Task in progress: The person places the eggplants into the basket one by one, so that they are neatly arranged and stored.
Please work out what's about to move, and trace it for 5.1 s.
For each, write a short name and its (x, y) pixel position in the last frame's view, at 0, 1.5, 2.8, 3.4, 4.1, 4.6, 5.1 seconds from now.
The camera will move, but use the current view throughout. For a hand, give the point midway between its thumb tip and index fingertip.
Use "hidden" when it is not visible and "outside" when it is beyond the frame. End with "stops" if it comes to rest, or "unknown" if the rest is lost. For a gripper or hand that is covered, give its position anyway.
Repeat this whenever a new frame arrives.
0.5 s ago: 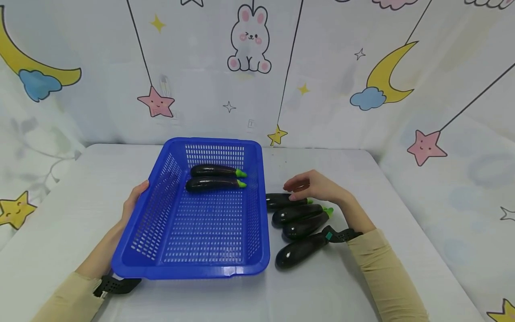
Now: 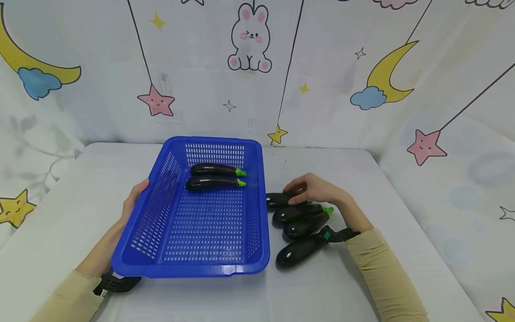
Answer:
dark purple eggplant: (286, 199) (286, 198) (286, 198) (287, 193) (289, 188) (291, 182) (294, 177)
right hand: (287, 199) (287, 198) (287, 198) (289, 193) (293, 188) (299, 181) (302, 176)

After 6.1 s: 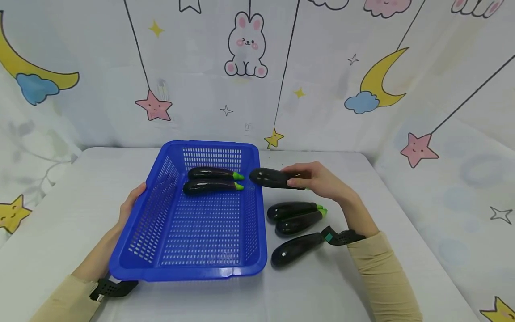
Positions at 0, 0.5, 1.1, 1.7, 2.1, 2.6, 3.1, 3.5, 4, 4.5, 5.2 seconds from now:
dark purple eggplant: (278, 179) (258, 172) (217, 167) (199, 171) (196, 172) (193, 176) (192, 184) (197, 193) (204, 197) stops
right hand: (286, 179) (266, 172) (229, 165) (209, 168) (205, 170) (201, 175) (198, 184) (202, 193) (205, 195) stops

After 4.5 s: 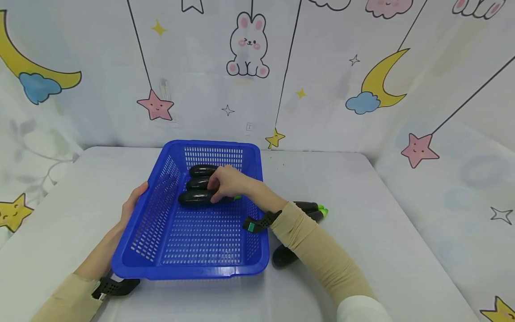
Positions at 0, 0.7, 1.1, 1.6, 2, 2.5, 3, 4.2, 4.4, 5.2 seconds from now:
right hand: (210, 197) (210, 194) (210, 194) (209, 194) (206, 190) (215, 176) (236, 173) (289, 193) (292, 194) (295, 202)

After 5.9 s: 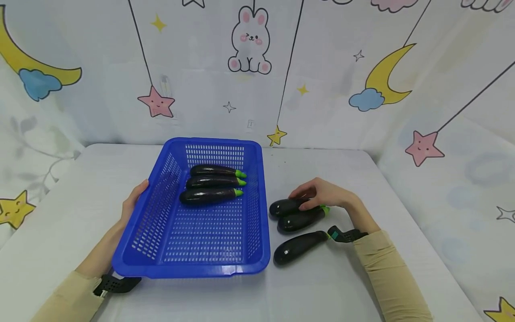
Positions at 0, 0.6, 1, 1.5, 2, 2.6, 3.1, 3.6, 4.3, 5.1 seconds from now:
dark purple eggplant: (295, 205) (294, 204) (294, 204) (295, 204) (294, 204) (293, 202) (293, 198) (294, 194) (294, 188) (278, 188)
right hand: (297, 204) (296, 203) (296, 203) (295, 203) (295, 203) (294, 201) (294, 197) (295, 192) (297, 186) (282, 184)

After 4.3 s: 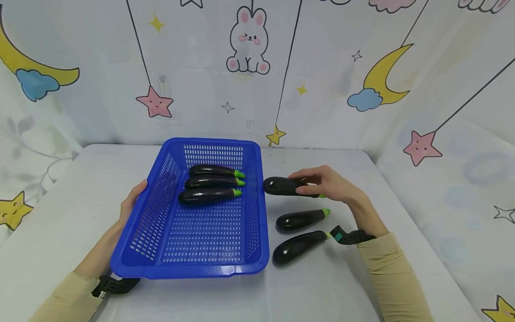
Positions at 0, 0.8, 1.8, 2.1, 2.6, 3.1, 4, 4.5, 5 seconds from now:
dark purple eggplant: (292, 188) (276, 188) (201, 227) stops
right hand: (295, 186) (281, 184) (249, 180) (246, 181) (232, 188) (211, 194) (256, 187) (290, 195) (303, 205)

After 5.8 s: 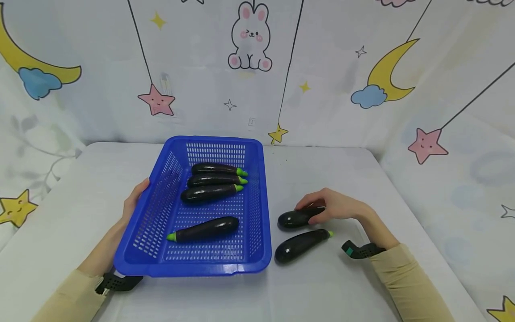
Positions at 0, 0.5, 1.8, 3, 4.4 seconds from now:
dark purple eggplant: (303, 217) (301, 215) (302, 210) (252, 179) (204, 209)
right hand: (305, 218) (304, 216) (305, 211) (256, 178) (198, 207)

